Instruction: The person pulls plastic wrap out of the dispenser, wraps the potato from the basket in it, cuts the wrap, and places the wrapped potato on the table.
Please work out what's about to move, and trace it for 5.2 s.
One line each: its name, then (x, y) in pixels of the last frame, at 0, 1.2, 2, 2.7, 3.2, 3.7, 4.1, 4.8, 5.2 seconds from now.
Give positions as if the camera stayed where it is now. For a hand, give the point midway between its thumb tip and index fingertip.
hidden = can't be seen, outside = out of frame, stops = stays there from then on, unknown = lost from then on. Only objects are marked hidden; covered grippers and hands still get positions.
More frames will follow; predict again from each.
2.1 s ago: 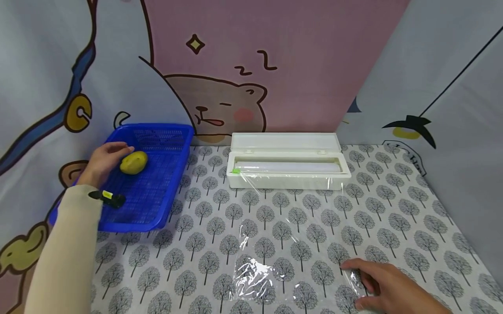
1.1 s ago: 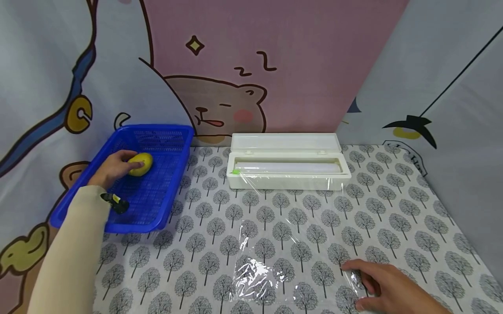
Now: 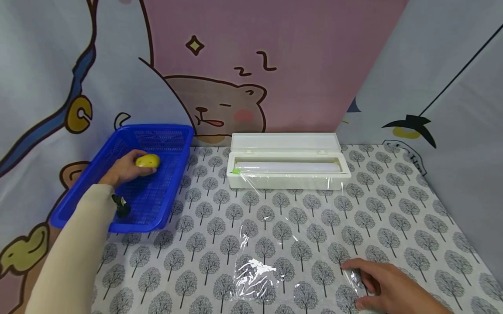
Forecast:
yellow potato: (147, 162) (146, 160) (146, 153) (149, 149) (153, 146) (163, 144) (175, 147) (198, 159) (209, 169)
left hand: (153, 162) (151, 159) (152, 152) (157, 148) (161, 145) (173, 144) (185, 146) (209, 161) (222, 171)

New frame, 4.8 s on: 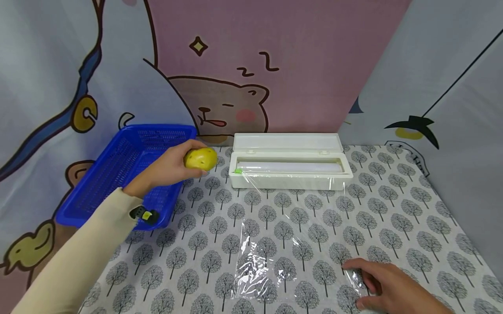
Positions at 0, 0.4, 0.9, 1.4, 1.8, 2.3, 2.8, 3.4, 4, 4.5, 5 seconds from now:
yellow potato: (200, 159) (212, 168) (225, 176) (242, 186) (257, 197) (270, 208) (282, 227) (294, 246) (303, 261) (305, 269) (302, 268)
left hand: (212, 161) (224, 171) (236, 179) (253, 190) (268, 201) (281, 213) (293, 232) (306, 252) (314, 266) (315, 275) (314, 274)

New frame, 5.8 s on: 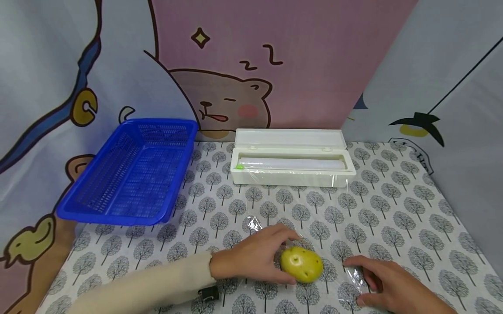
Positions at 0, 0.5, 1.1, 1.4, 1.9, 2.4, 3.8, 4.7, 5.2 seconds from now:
clear plastic wrap sheet: (295, 238) (295, 238) (295, 239) (296, 238) (297, 238) (297, 236) (296, 230) stops
left hand: (304, 261) (264, 280) (255, 290) (256, 288) (257, 284) (256, 282) (268, 266) (267, 263) (272, 264)
right hand: (356, 285) (356, 285) (355, 286) (357, 290) (361, 298) (363, 294) (362, 279) (330, 289) (329, 288)

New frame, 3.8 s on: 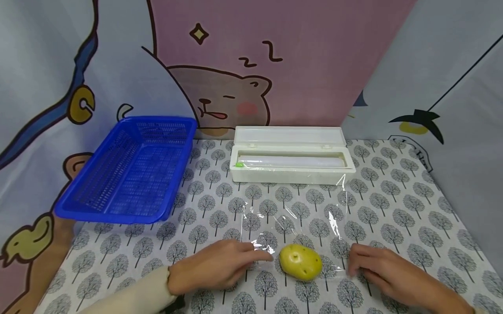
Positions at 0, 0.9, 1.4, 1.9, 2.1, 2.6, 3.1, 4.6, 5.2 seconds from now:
yellow potato: (301, 263) (301, 263) (300, 262) (301, 261) (301, 260) (298, 252) (296, 253) (293, 245) (292, 242)
clear plastic wrap sheet: (296, 229) (293, 227) (293, 226) (293, 225) (293, 224) (293, 219) (293, 219) (294, 214) (293, 209)
left hand: (268, 264) (267, 261) (272, 262) (274, 264) (274, 260) (273, 248) (274, 247) (268, 241) (293, 246)
right hand: (361, 277) (330, 287) (329, 286) (329, 279) (329, 272) (324, 253) (322, 253) (306, 242) (306, 240)

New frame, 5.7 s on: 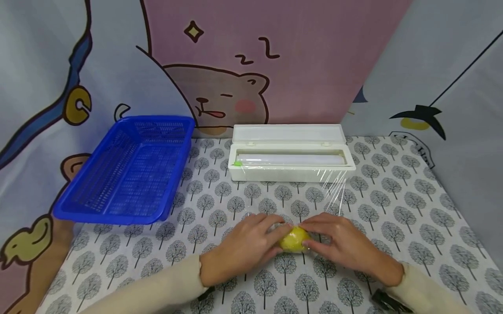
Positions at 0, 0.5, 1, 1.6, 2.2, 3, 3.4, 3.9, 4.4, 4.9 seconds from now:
yellow potato: (292, 239) (293, 235) (292, 232) (291, 228) (290, 225) (293, 221) (291, 218) (289, 215) (289, 211) (286, 206)
clear plastic wrap sheet: (292, 207) (292, 204) (292, 201) (292, 199) (292, 198) (292, 193) (291, 192) (290, 190) (290, 187) (289, 185)
left hand: (295, 239) (298, 235) (295, 227) (293, 222) (290, 219) (295, 225) (293, 218) (292, 213) (292, 212) (288, 205)
right hand: (306, 235) (306, 229) (300, 234) (299, 228) (297, 226) (295, 220) (293, 217) (293, 216) (294, 208) (293, 207)

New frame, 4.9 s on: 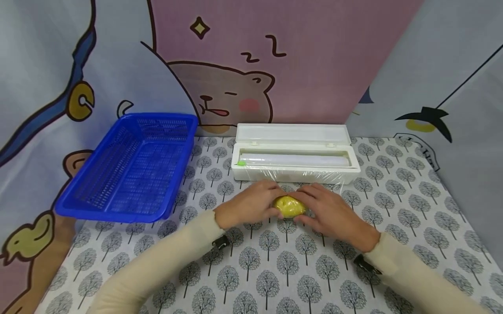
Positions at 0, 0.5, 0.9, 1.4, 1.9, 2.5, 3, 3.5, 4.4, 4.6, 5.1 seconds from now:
yellow potato: (289, 207) (291, 200) (293, 197) (293, 190) (292, 189) (288, 189) (288, 188) (291, 186) (288, 187) stops
clear plastic wrap sheet: (293, 185) (293, 182) (293, 180) (294, 178) (293, 177) (291, 177) (291, 178) (292, 176) (287, 177) (286, 177) (281, 177)
left hand: (292, 206) (294, 200) (298, 195) (297, 186) (293, 189) (287, 189) (287, 185) (293, 187) (290, 184) (288, 184) (275, 177)
right hand: (297, 207) (298, 202) (299, 197) (302, 191) (301, 190) (299, 191) (300, 189) (301, 185) (291, 186) stops

